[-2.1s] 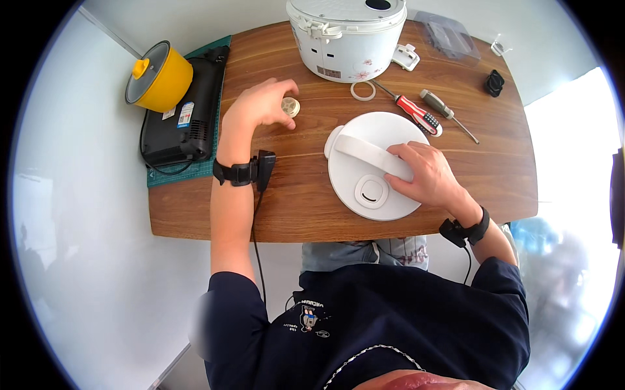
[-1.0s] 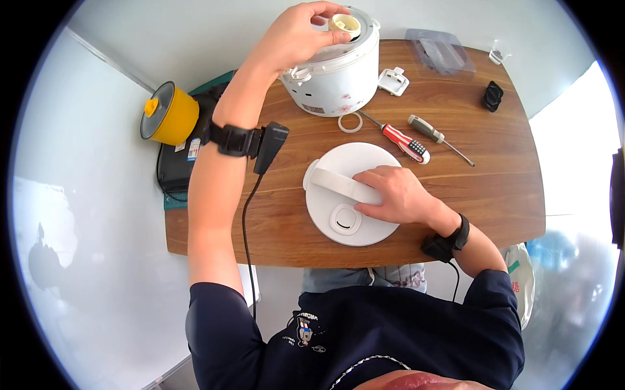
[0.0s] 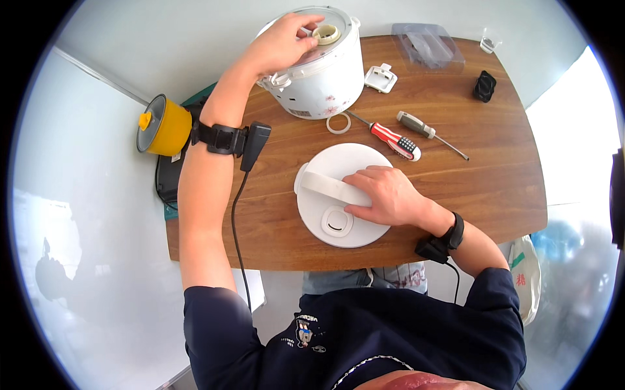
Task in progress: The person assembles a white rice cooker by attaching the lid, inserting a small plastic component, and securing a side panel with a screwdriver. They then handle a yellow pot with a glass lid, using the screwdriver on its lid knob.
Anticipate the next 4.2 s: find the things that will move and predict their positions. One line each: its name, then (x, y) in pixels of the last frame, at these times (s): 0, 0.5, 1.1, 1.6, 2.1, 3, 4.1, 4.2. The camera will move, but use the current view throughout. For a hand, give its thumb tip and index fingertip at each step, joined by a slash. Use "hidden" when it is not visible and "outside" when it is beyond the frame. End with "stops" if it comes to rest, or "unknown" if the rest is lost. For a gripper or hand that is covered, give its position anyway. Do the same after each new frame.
white sealing ring: (338, 122) (338, 122) (338, 122) (340, 123) (342, 124) (324, 27) hidden hidden
white rice cooker lid with handle: (345, 194) (345, 194) (345, 194) (345, 194) (345, 194) (345, 194) (356, 179) (360, 173)
left hand: (316, 38)/(325, 22) (313, 23)/(303, 22) (330, 38)/(322, 26) (348, 133)/(343, 130) (337, 131)/(332, 128) (316, 12)/(316, 14) (304, 83)/(303, 63) (302, 84)/(300, 65)
right hand: (352, 208)/(350, 184) (351, 210)/(349, 185) (353, 209)/(351, 184) (353, 208)/(351, 185) (353, 208)/(352, 183) (353, 208)/(351, 184) (385, 182)/(380, 151) (391, 175)/(386, 143)

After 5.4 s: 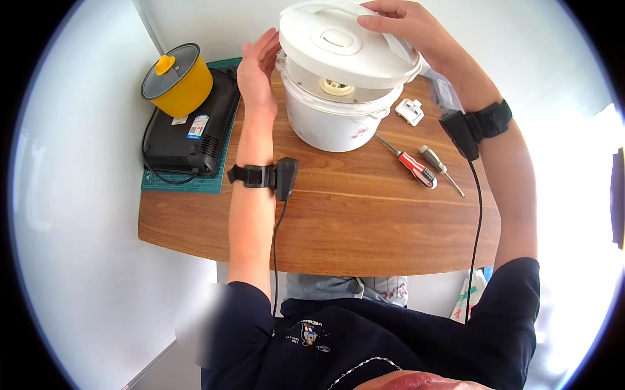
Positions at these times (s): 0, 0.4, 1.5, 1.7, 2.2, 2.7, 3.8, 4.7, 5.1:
white rice cooker lid with handle: (349, 41) (354, 40) (339, 70) (339, 69) (341, 70) (350, 71) (350, 71) (363, 84) (364, 84)
white rice cooker body: (338, 105) (338, 105) (338, 105) (338, 105) (338, 105) (338, 105) (338, 105) (353, 129) (354, 130)
left hand: (245, 43)/(274, 29) (245, 41)/(279, 25) (278, 46)/(291, 36) (279, 43)/(291, 34) (285, 47)/(295, 35) (320, 113)/(279, 40) (243, 62)/(266, 44) (269, 74)/(295, 52) (280, 82)/(295, 52)
right hand: (365, 21)/(363, 16) (376, 16)/(369, 18) (349, 48)/(345, 37) (351, 49)/(346, 36) (353, 50)/(352, 31) (417, 44)/(387, 45) (442, 88)/(424, 68) (421, 105)/(415, 84) (423, 106)/(418, 82)

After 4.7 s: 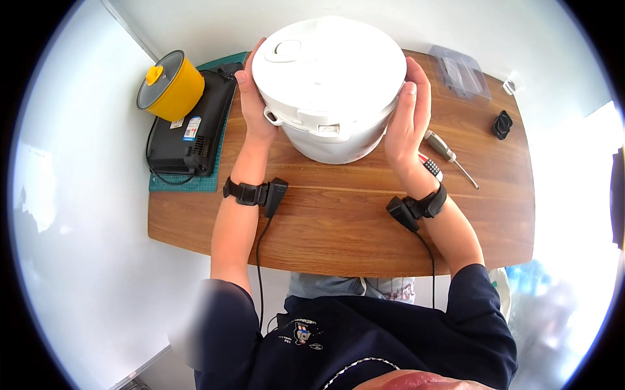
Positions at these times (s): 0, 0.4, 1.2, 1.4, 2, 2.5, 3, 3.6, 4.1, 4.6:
white rice cooker body: (333, 118) (333, 120) (334, 121) (333, 121) (334, 122) (334, 124) (333, 126) (333, 127) (334, 126) (333, 102)
left hand: (234, 74)/(268, 44) (243, 80)/(267, 45) (242, 86)/(268, 46) (243, 86)/(268, 48) (244, 79)/(268, 47) (247, 76)/(268, 49) (251, 70)/(270, 47) (261, 63)/(273, 47) (260, 62)/(273, 46) (253, 63)/(271, 35)
right hand: (411, 83)/(405, 59) (412, 84)/(408, 57) (417, 80)/(407, 49) (416, 82)/(402, 52) (413, 78)/(399, 47) (407, 77)/(388, 55) (405, 77)/(390, 55) (403, 76)/(389, 58) (406, 75)/(390, 56) (397, 101)/(423, 38)

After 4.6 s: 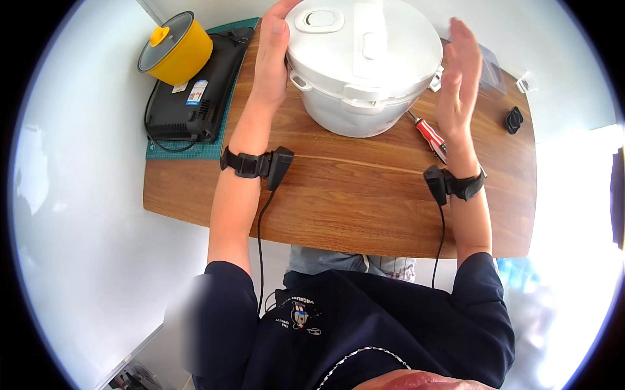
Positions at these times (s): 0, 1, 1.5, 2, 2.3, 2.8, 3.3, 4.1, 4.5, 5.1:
white rice cooker lid with handle: (363, 43) (362, 41) (364, 28) outside outside outside outside stops
left hand: (279, 20)/outside (311, 33)/(320, 13) (300, 58)/(321, 2) (320, 1)/outside outside outside outside outside stops
right hand: (432, 79)/(461, 24) (416, 93)/(386, 95) (423, 77)/(412, 65) (441, 21)/outside (446, 7)/outside outside outside outside outside outside

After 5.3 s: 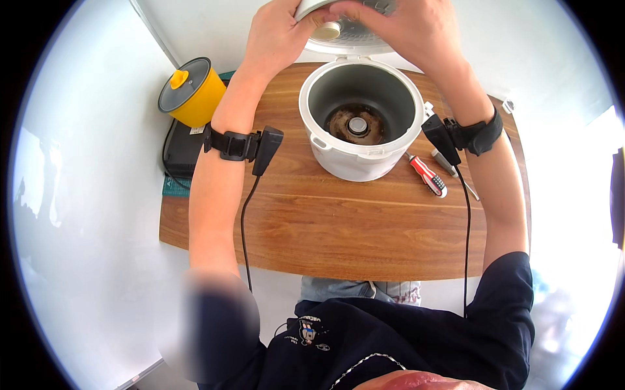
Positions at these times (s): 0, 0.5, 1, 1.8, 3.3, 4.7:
left hand: (330, 9)/(324, 3) (320, 43)/(311, 27) (317, 45)/(310, 33) (314, 49)/(308, 34) (326, 58)/(317, 37) (329, 6)/outside
right hand: (348, 3)/outside (350, 4)/outside (351, 7)/outside (353, 11)/outside (350, 18)/outside (420, 28)/(416, 6)

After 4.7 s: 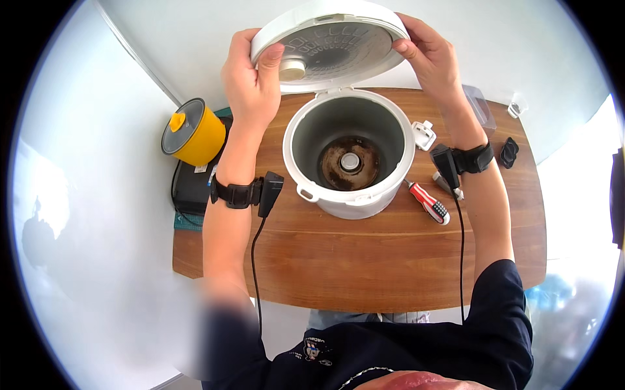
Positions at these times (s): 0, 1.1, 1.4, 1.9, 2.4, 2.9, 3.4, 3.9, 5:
white rice cooker lid with handle: (331, 47) (321, 36) (322, 35) (324, 36) (323, 37) (320, 39) stops
left hand: (282, 45)/(268, 38) (267, 4)/(270, 16) (268, 2)/(269, 16) (269, 2)/(270, 14) (266, 5)/(268, 19) (265, 9)/(268, 19) (266, 10)/(266, 14) (275, 11)/(269, 16) (275, 63)/(280, 51)
right hand: (393, 44)/(387, 19) (377, 33)/(364, 32) (375, 35)/(367, 32) (360, 65)/(365, 35) (359, 65)/(361, 33) (371, 35)/(363, 29) (362, 23)/(361, 9) (312, 12)/outside (304, 7)/outside

